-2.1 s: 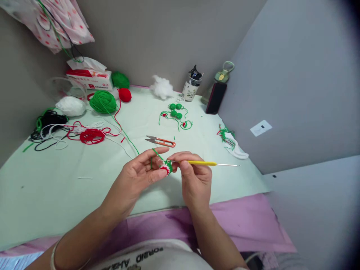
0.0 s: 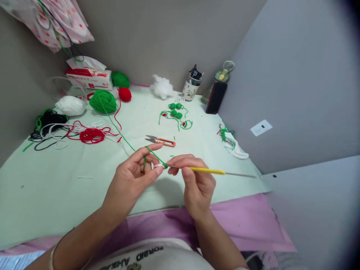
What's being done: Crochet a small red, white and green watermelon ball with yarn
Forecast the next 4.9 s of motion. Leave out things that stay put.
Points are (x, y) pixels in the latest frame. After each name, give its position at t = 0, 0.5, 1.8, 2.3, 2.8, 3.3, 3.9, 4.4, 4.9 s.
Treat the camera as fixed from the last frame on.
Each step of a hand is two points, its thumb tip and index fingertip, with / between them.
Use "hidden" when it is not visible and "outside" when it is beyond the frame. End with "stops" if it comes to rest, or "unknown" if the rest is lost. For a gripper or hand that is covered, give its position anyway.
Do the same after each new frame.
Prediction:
yellow-handled crochet hook: (205, 170) (206, 165) (202, 177) (193, 187) (204, 171) (207, 162) (148, 150) (140, 134) (138, 126)
red, white and green crochet piece: (161, 167) (161, 164) (158, 164) (160, 165) (166, 167) (162, 166) (134, 143) (134, 135) (130, 131)
left hand: (165, 163)/(161, 145) (164, 161)/(165, 145) (164, 163)/(161, 144) (165, 165)/(161, 145) (171, 164)/(167, 144) (166, 165)/(165, 155) (137, 132)/(133, 143) (133, 125)/(132, 133) (134, 125)/(131, 129)
right hand: (185, 165)/(174, 167) (183, 162)/(174, 162) (182, 170)/(172, 166) (171, 172)/(161, 168) (179, 164)/(170, 162) (182, 159)/(172, 162) (132, 149)/(132, 141) (140, 132)/(137, 138) (136, 131)/(133, 135)

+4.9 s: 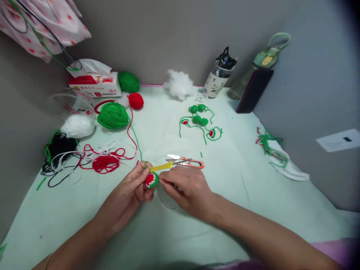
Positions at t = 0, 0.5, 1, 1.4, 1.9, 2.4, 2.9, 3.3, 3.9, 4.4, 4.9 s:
yellow-handled crochet hook: (161, 167) (171, 175) (176, 177) (160, 170) (168, 178) (178, 200) (170, 195) (173, 201) (173, 199) (166, 182) (167, 182)
red, white and green crochet piece: (151, 180) (155, 184) (155, 183) (157, 177) (158, 182) (165, 179) (157, 178) (163, 187) (159, 183) (153, 173) (154, 172)
red thread snips: (186, 161) (186, 161) (186, 161) (186, 161) (186, 161) (186, 161) (186, 161) (186, 161) (186, 161) (184, 161) (192, 151)
left hand: (156, 170)/(152, 172) (159, 167)/(157, 175) (158, 172)/(157, 177) (153, 165)/(154, 173) (155, 168)/(154, 175) (157, 180)/(160, 185) (150, 177)/(152, 184) (156, 178)/(158, 186) (154, 180)/(152, 187) (149, 172)/(146, 178) (150, 172)/(147, 178)
right hand: (161, 183)/(157, 188) (160, 181)/(166, 187) (150, 185)/(158, 188) (165, 170)/(160, 177) (156, 185)/(154, 190) (169, 181)/(172, 188) (168, 178)/(161, 171) (170, 181)/(161, 180) (180, 172)/(177, 178) (187, 157)/(186, 160) (191, 154)/(185, 153)

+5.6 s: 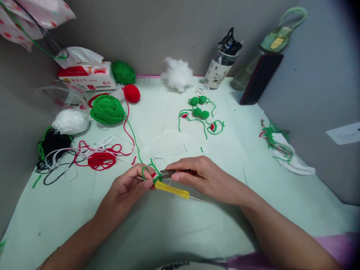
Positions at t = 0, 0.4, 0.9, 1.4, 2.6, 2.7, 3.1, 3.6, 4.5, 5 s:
yellow-handled crochet hook: (173, 190) (174, 192) (177, 212) hidden outside outside hidden outside hidden hidden
red, white and green crochet piece: (157, 178) (158, 180) (157, 201) outside outside outside outside outside outside outside
red thread snips: (172, 174) (174, 170) (191, 159) stops
left hand: (153, 178)/(150, 186) (153, 179)/(151, 187) (153, 191)/(149, 199) outside/(186, 249) outside/(188, 233) outside/(187, 228) outside/(188, 224) outside/(192, 243) outside/(186, 252) outside/(182, 241)
right hand: (169, 176)/(159, 174) (172, 169)/(166, 171) (163, 230)/(152, 205) unknown

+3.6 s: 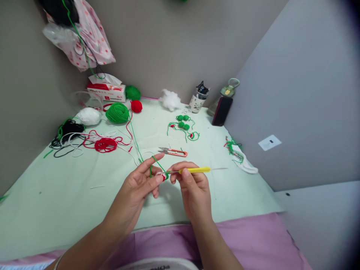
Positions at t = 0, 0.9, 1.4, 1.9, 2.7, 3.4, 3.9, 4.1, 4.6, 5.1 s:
yellow-handled crochet hook: (196, 170) (196, 207) (187, 201) (201, 174) (200, 181) (212, 188) (190, 215) (208, 193) (196, 199) (203, 171)
left hand: (167, 171)/(165, 154) (167, 176)/(162, 154) (167, 171)/(161, 151) (167, 172)/(164, 154) (171, 175)/(170, 159) (168, 175)/(167, 159) (170, 178)/(166, 158) (169, 176)/(169, 159) (170, 175)/(172, 163) (171, 176)/(170, 163)
right hand: (183, 167)/(174, 169) (173, 186)/(163, 182) (170, 186)/(163, 176) (189, 173)/(178, 173) (182, 174)/(173, 172) (189, 183)/(177, 182) (174, 190)/(164, 184) (184, 183)/(173, 178) (180, 180)/(171, 175) (190, 170)/(180, 173)

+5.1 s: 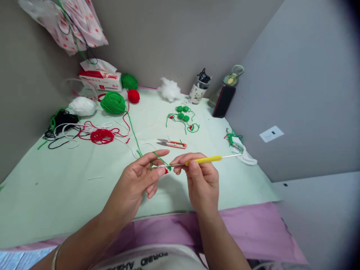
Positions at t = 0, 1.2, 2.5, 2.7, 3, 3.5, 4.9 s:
yellow-handled crochet hook: (204, 160) (203, 177) (204, 170) (209, 169) (202, 169) (206, 165) (201, 174)
right hand: (190, 160)/(179, 163) (182, 169)/(173, 165) (184, 166)/(174, 166) (190, 164)/(179, 166) (184, 164)/(175, 165) (186, 163)/(177, 163) (181, 166)/(172, 165)

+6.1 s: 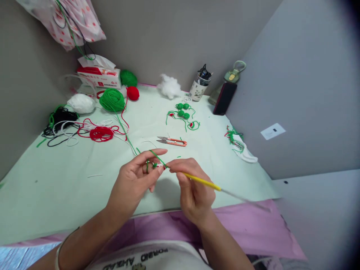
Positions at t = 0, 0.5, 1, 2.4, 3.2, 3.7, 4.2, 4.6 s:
yellow-handled crochet hook: (202, 181) (201, 165) (205, 161) (205, 167) (204, 162) (198, 160) (207, 164) (217, 169)
red, white and green crochet piece: (161, 167) (168, 168) (165, 166) (164, 169) (166, 175) (169, 176) (169, 175) (167, 173)
left hand: (167, 166)/(166, 152) (170, 164)/(171, 150) (166, 163)/(169, 152) (165, 164)/(168, 157) (166, 169)/(169, 155) (173, 179)/(159, 140) (172, 167)/(168, 162) (171, 164)/(167, 164)
right hand: (178, 174)/(166, 169) (183, 161)/(173, 163) (188, 159)/(179, 159) (185, 162)/(175, 165) (186, 163)/(177, 170) (188, 159)/(179, 167) (193, 160)/(184, 161) (201, 164)/(190, 166)

